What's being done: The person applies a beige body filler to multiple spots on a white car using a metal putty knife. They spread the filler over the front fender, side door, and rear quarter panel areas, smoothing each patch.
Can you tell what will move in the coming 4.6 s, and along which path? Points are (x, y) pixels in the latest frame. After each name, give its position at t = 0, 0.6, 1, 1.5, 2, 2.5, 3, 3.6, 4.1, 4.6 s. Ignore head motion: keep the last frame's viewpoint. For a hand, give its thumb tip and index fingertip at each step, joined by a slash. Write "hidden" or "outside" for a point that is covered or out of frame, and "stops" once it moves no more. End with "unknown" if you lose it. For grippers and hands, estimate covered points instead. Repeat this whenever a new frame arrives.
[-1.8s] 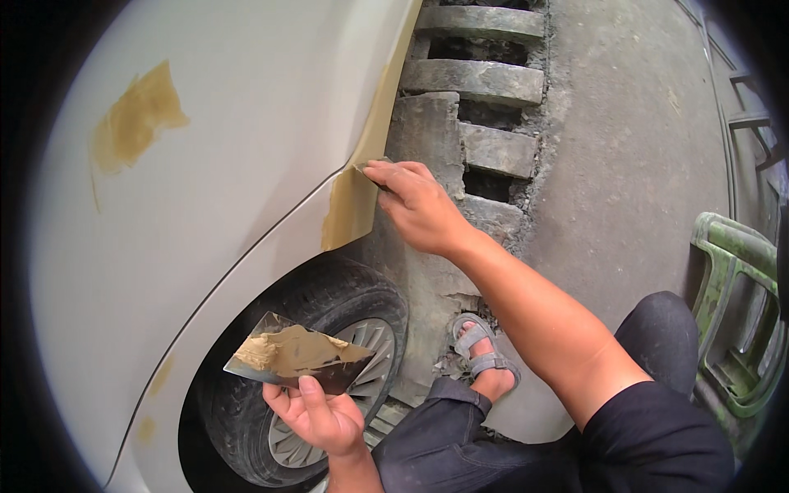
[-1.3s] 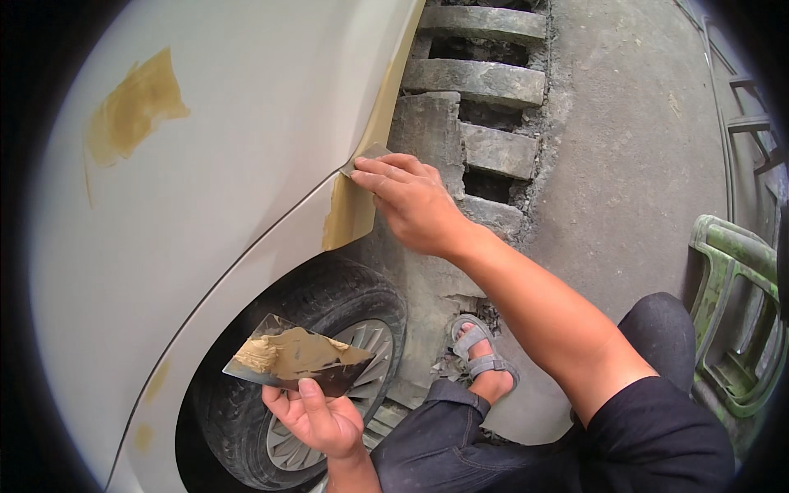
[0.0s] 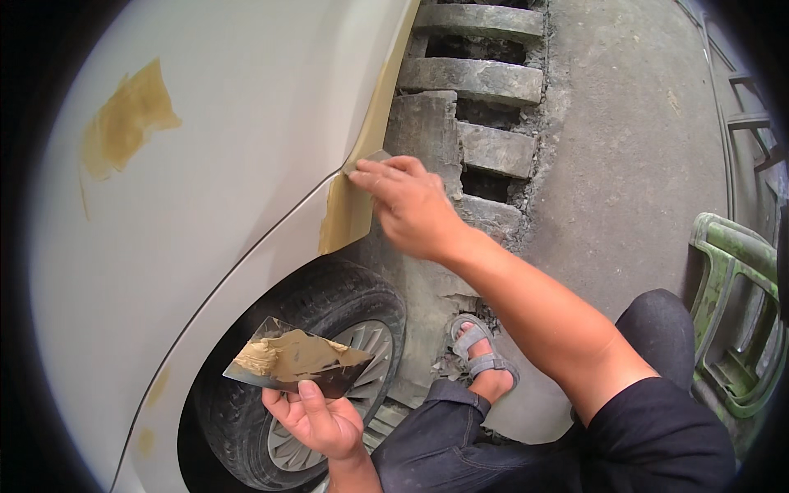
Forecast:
metal putty knife blade: (370, 165) (375, 165) (361, 185) (374, 168) (361, 183) (387, 339) (390, 276) (357, 303) (354, 305) (348, 312)
metal plate with lump of beige filler: (297, 359) (298, 358) (299, 357) (299, 358) (300, 358) (315, 332) (390, 356) (390, 370) (387, 373) (375, 380)
right hand: (383, 200)/(360, 176) (384, 200)/(364, 171) (375, 217)/(354, 189) (380, 210)/(363, 181) (372, 219)/(357, 190) (413, 364)/(375, 333) (413, 266)/(363, 260) (337, 190)/(383, 147) (357, 192)/(384, 129) (355, 236)/(375, 171)

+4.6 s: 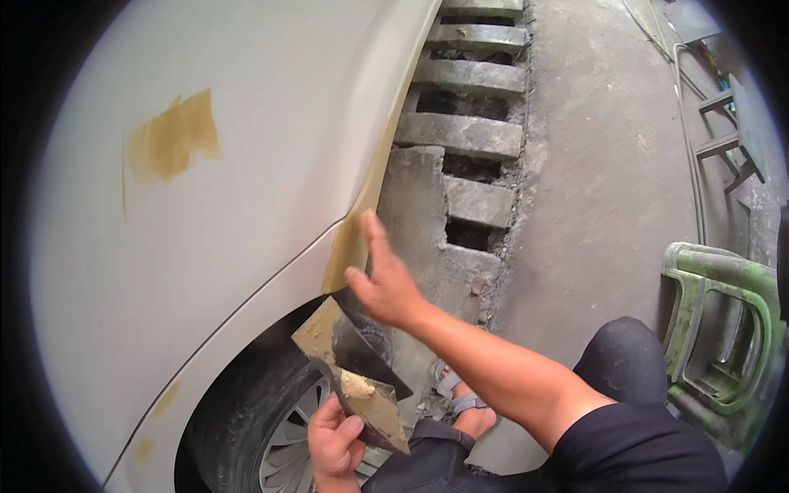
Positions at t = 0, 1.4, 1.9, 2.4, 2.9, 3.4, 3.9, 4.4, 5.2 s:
metal putty knife blade: (345, 346) (471, 410) outside outside outside (269, 487) (244, 447) (155, 423) (165, 433)
metal plate with lump of beige filler: (370, 409) outside outside (328, 461) outside outside (278, 455) (307, 436) (298, 441)
left hand: (356, 420)/(352, 386) outside outside outside/(332, 474) outside/(316, 491) outside/(289, 489) (290, 474)/(279, 458) (311, 452)/(306, 444) (309, 451)/(301, 439)
right hand: (352, 278)/(372, 220) (491, 400)/(452, 331) (397, 486)/(365, 475) (354, 486)/(312, 475) outside outside (292, 469)/(238, 456) (207, 450)/(159, 445) (206, 461)/(162, 447)

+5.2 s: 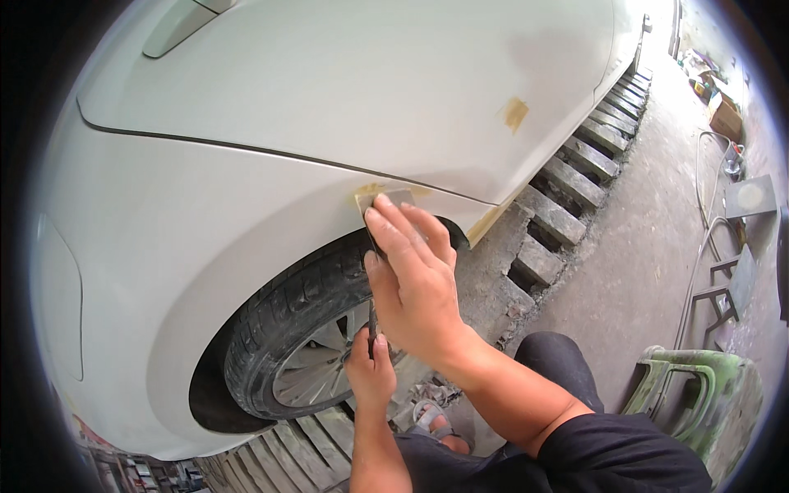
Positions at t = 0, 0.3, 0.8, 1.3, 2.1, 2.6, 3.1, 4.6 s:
metal putty knife blade: (385, 210) (369, 220) (381, 218) (394, 213) (383, 204) (370, 207) (390, 210) (400, 215)
metal plate with lump of beige filler: (374, 325) (373, 346) (376, 346) (378, 342) (378, 347) (379, 346) stops
left hand: (379, 338)/(377, 326) (380, 337)/(378, 325) (383, 335)/(382, 327) (387, 337)/(383, 326) stops
right hand: (372, 259)/(367, 215) (360, 261)/(355, 220) (369, 261)/(366, 221) (379, 258)/(380, 217) (365, 250)/(370, 210) (353, 256)/(352, 218) (375, 252)/(379, 216) (388, 247)/(395, 214)

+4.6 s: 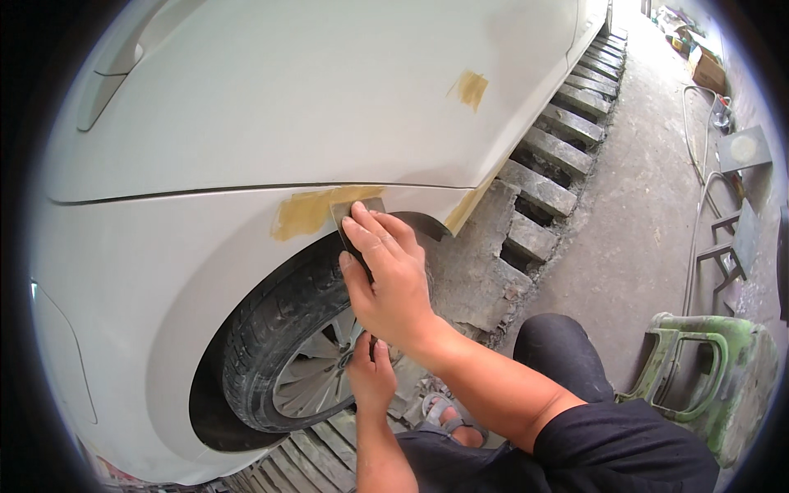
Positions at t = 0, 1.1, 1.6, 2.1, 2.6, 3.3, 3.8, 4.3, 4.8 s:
metal putty knife blade: (357, 219) (387, 342) (321, 250) (351, 220) (404, 230) (399, 210) (370, 213) (351, 238) (336, 294)
metal plate with lump of beige filler: (372, 348) (346, 333) (339, 343) (342, 343) (346, 345) (343, 345) (335, 354) (321, 367) (317, 368)
left hand: (379, 341)/(376, 327) (355, 352)/(343, 329) (335, 357)/(322, 337) (339, 358)/(323, 337) (344, 358)/(331, 336) (341, 361)/(328, 338) (331, 370)/(317, 346) (319, 382)/(299, 357) (313, 382)/(297, 358)
right hand: (351, 254)/(352, 219) (415, 370)/(394, 350) (341, 295)/(316, 272) (363, 264)/(337, 242) (403, 261)/(396, 230) (387, 244)/(389, 210) (363, 257)/(360, 217) (348, 280)/(340, 239) (347, 340)/(326, 307)

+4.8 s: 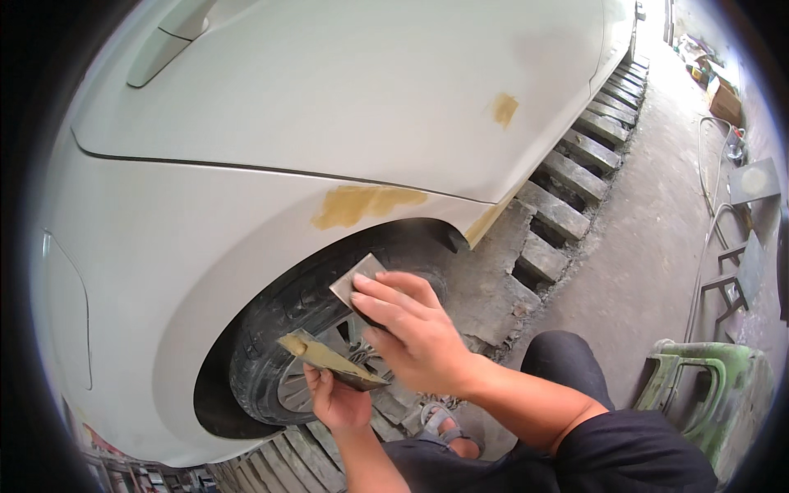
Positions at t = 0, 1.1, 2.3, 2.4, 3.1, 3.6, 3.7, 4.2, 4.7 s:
metal putty knife blade: (364, 287) (362, 328) (359, 336) (359, 336) (350, 346) (352, 346) (353, 345) (352, 349) (345, 355)
metal plate with lump of beige filler: (330, 361) (379, 377) (374, 382) (374, 382) (366, 387) (367, 387) (368, 387) (365, 389) (360, 396)
left hand: (325, 374)/(311, 349) (369, 383)/(366, 355) (363, 388)/(357, 360) (363, 388)/(358, 360) (361, 395)/(360, 366) (360, 395)/(360, 369) (359, 395)/(359, 368) (359, 395)/(360, 371) (354, 400)/(354, 374)
right hand: (369, 332)/(354, 297) (385, 260)/(395, 209) (421, 233)/(424, 202) (424, 232)/(427, 202) (368, 236)/(375, 193) (415, 239)/(405, 203) (433, 235)/(426, 202) (380, 256)/(388, 199) (411, 251)/(401, 199)

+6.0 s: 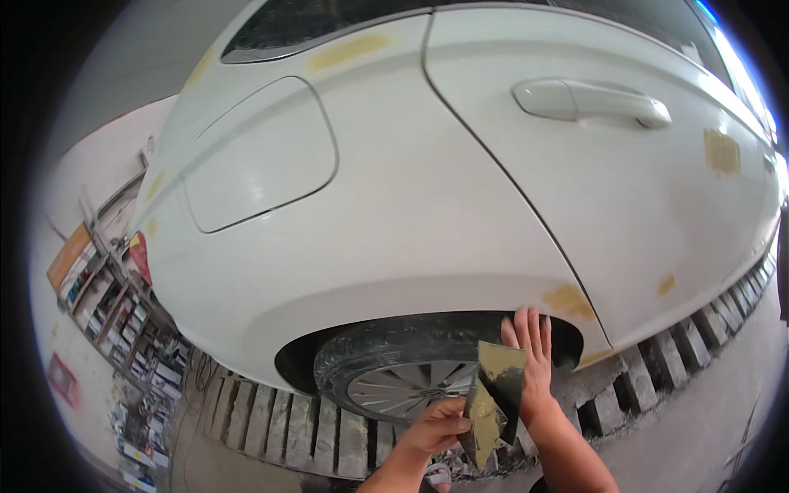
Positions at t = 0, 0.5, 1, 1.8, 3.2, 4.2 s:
metal putty knife blade: (502, 380) (547, 385) hidden hidden (107, 82) (384, 56)
metal plate with lump of beige filler: (482, 423) (522, 435) (668, 399) hidden (58, 222) (183, 199)
left hand: (461, 425)/(485, 403) (500, 438)/(528, 427) (630, 470)/(628, 360) unknown
right hand: (502, 351)/(505, 315) (591, 394)/(556, 371) unknown

